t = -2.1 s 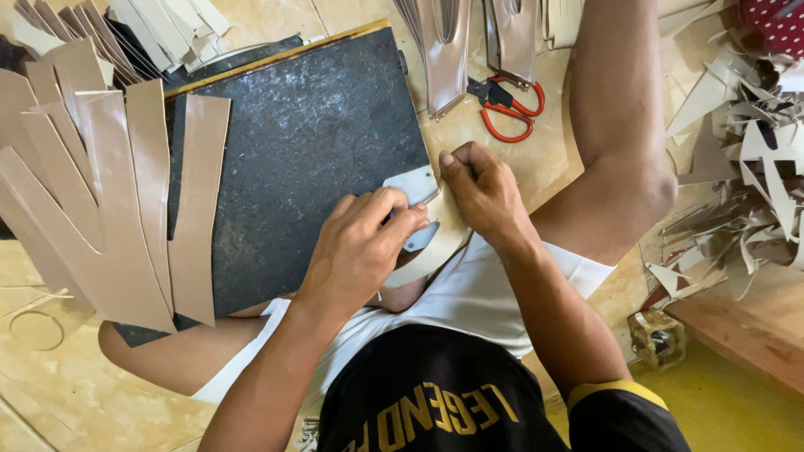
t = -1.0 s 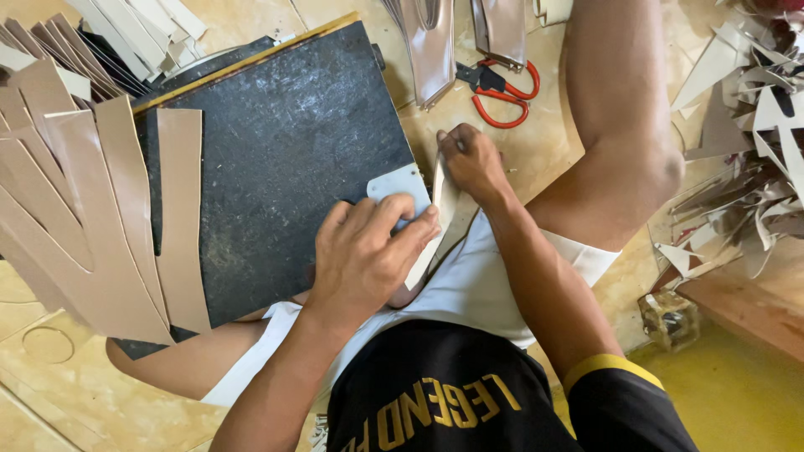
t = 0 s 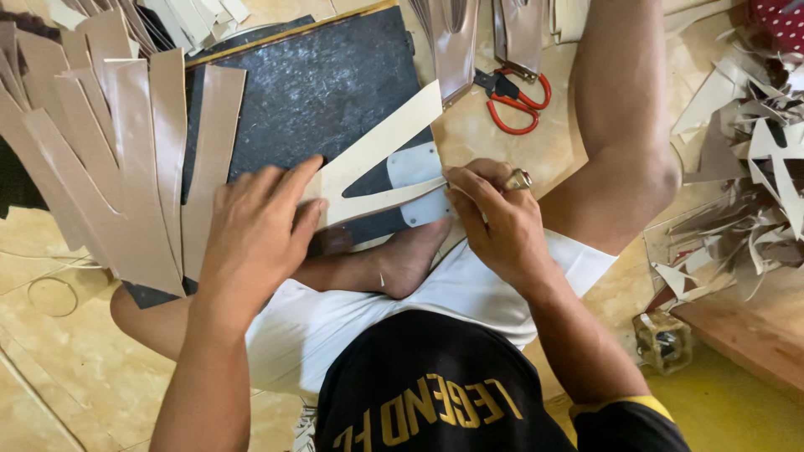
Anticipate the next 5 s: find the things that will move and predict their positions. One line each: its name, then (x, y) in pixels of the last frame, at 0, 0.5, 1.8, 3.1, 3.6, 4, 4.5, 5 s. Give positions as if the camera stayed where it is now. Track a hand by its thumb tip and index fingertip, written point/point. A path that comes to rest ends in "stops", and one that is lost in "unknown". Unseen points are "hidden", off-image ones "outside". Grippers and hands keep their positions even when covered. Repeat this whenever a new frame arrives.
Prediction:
Y-shaped tan leather piece with cream backing: (358, 180) (324, 185) (409, 145) (412, 168) (433, 188) (422, 185) (436, 172) (455, 163)
left hand: (320, 200)/(314, 150) (410, 203)/(413, 177) (426, 192)/(428, 181) (432, 212)/(412, 176) (413, 186)/(411, 163) (405, 202)/(411, 181) (396, 215)/(411, 191) (418, 216)/(427, 188)
right hand: (455, 195)/(452, 175) (440, 185)/(427, 170) (450, 138)/(448, 154) (446, 195)/(431, 170) (453, 179)/(452, 151) (447, 192)/(435, 179) (438, 200)/(431, 183) (478, 182)/(497, 176)

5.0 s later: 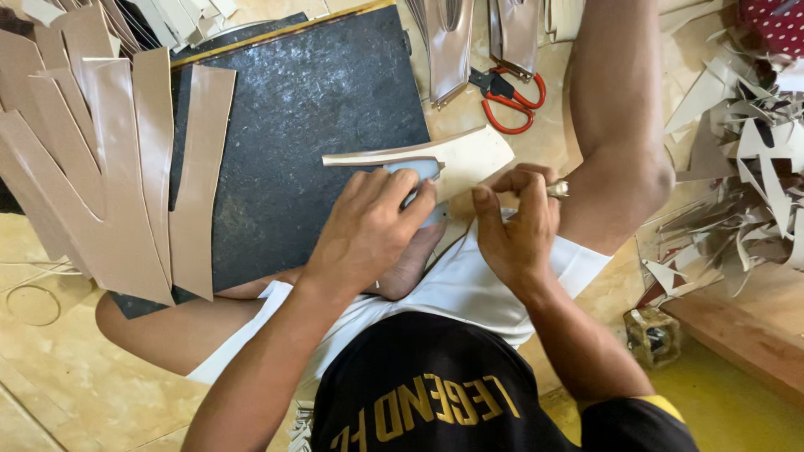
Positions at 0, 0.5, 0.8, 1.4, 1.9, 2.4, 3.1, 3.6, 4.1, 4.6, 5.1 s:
Y-shaped tan leather piece with cream backing: (455, 163) (464, 141) (468, 128) (479, 110) (605, 137) (322, 205) (282, 236) (309, 257) (425, 209) (446, 203) (467, 177)
left hand: (417, 219)/(427, 190) (415, 213)/(429, 189) (416, 213)/(434, 187) (442, 207)/(451, 184) (477, 234)/(444, 150) (285, 216)/(245, 178) (409, 209)/(413, 184) (432, 223)/(433, 185) (434, 205)/(429, 186) (443, 201)/(437, 186) (450, 198)/(438, 193)
right hand: (478, 183)/(498, 177) (451, 162)/(447, 167) (454, 145)/(449, 153) (456, 121)/(450, 122) (559, 153)/(579, 124) (442, 186)/(442, 161) (448, 185)/(427, 172) (463, 159)/(454, 159) (454, 135)/(452, 154) (449, 119)/(449, 135) (472, 107)/(473, 124)

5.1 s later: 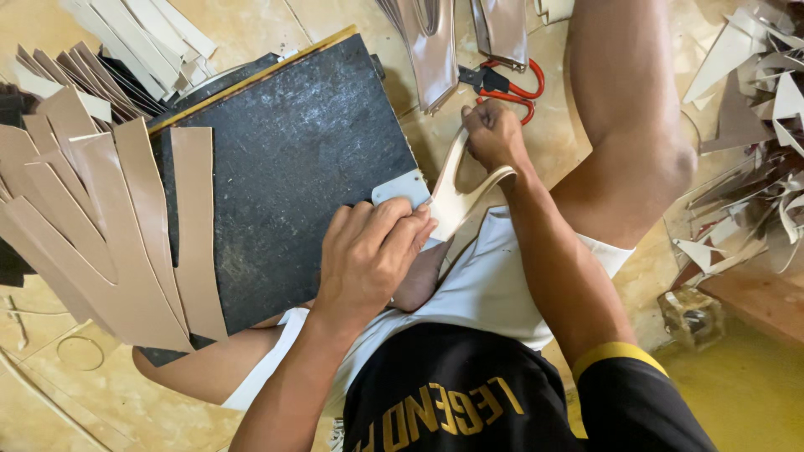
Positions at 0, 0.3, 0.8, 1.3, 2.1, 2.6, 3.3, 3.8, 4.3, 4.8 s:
Y-shaped tan leather piece with cream backing: (455, 195) (466, 187) (568, 230) (537, 62) outside (489, 29) stops
Y-shaped tan leather piece with cream backing: (195, 236) (195, 236) (195, 236) (195, 236) (153, 225) (286, 308) (517, 181) (537, 162) (552, 179) (389, 243)
stack of tan Y-shaped leather pieces: (90, 232) (90, 232) (90, 232) (90, 232) (90, 232) (90, 232) (148, 242) (165, 234) (152, 255) (95, 230)
left hand: (433, 227)/(419, 224) (437, 230)/(433, 212) (514, 238)/(515, 194) (409, 229)/(371, 172) (175, 269)/(168, 257) (217, 338)/(223, 302) (272, 276)/(224, 238) (260, 318)/(190, 298) (154, 355)/(87, 322) (314, 279)/(284, 259)
right hand: (463, 106)/(468, 123) (499, 95)/(499, 109) (769, 159)/(728, 172) (557, 96)/(554, 84) (468, 48)/outside (390, 316)/(376, 269) (577, 223)/(571, 186) (599, 207)/(593, 186) (610, 235)/(607, 206) (424, 227)/(430, 195)

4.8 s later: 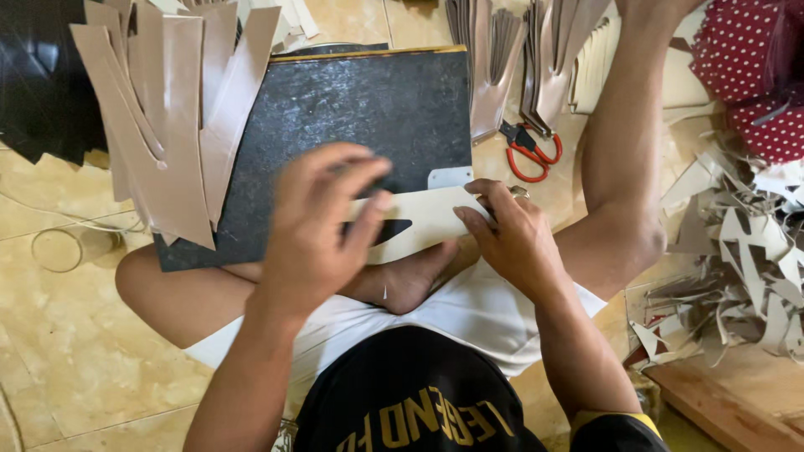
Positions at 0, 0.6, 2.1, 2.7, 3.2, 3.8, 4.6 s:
Y-shaped tan leather piece with cream backing: (421, 220) (441, 216) (482, 213) (485, 211) (640, 168) (402, 188) (363, 178)
left hand: (379, 203)/(367, 174) (439, 216)/(444, 197) (452, 214)/(458, 204) (473, 221)/(476, 201) (527, 269)/(523, 214) (347, 188)/(358, 157) (438, 229)/(445, 211)
right hand: (458, 212)/(472, 186) (469, 205)/(459, 194) (472, 173)/(470, 189) (483, 171)/(479, 186) (665, 240)/(656, 236) (486, 218)/(488, 202) (466, 215)/(460, 199)

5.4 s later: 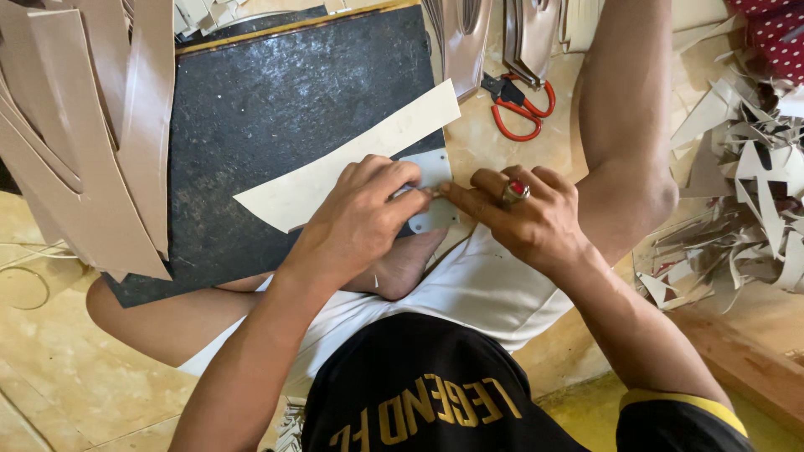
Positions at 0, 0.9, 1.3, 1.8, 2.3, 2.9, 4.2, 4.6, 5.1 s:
Y-shaped tan leather piece with cream backing: (327, 178) (392, 144) (415, 134) (436, 148) (430, 173) (427, 183) (446, 174) (468, 160) (476, 145)
left hand: (410, 218)/(423, 202) (442, 191)/(439, 181) (448, 191)/(440, 183) (461, 204)/(470, 182) (451, 231)/(456, 207) (430, 214)/(421, 175) (406, 223)/(418, 204) (439, 227)/(444, 192) (442, 214)/(445, 190)
right hand: (483, 205)/(449, 185) (457, 145)/(454, 163) (455, 134)/(449, 151) (462, 129)/(456, 147) (460, 170)/(463, 158) (458, 202)/(445, 180) (470, 208)/(438, 191) (469, 187)/(465, 185) (468, 157)/(461, 157)

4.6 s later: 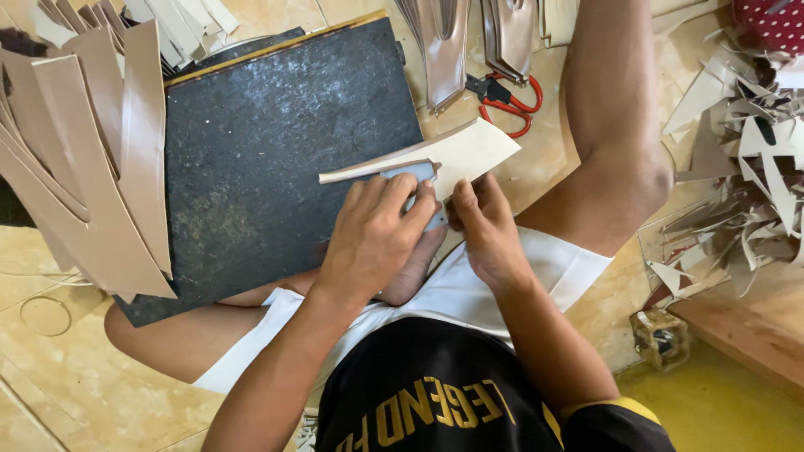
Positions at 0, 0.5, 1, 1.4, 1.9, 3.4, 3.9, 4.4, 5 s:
Y-shaped tan leather piece with cream backing: (452, 157) (459, 141) (468, 126) (560, 106) (343, 196) (314, 257) (416, 218) (433, 211) (457, 189)
left hand: (428, 224)/(429, 189) (429, 211)/(429, 187) (437, 208)/(439, 182) (454, 208)/(454, 174) (311, 183)/(251, 141) (432, 215)/(429, 188) (429, 203)/(421, 187) (439, 199)/(427, 189) (441, 195)/(430, 194)
right hand: (458, 183)/(456, 182) (455, 154)/(450, 154) (461, 135)/(457, 140) (558, 107)/(555, 94) (441, 181)/(447, 150) (444, 159)/(444, 170) (450, 141)/(448, 158) (450, 128)/(451, 145) (464, 115)/(471, 131)

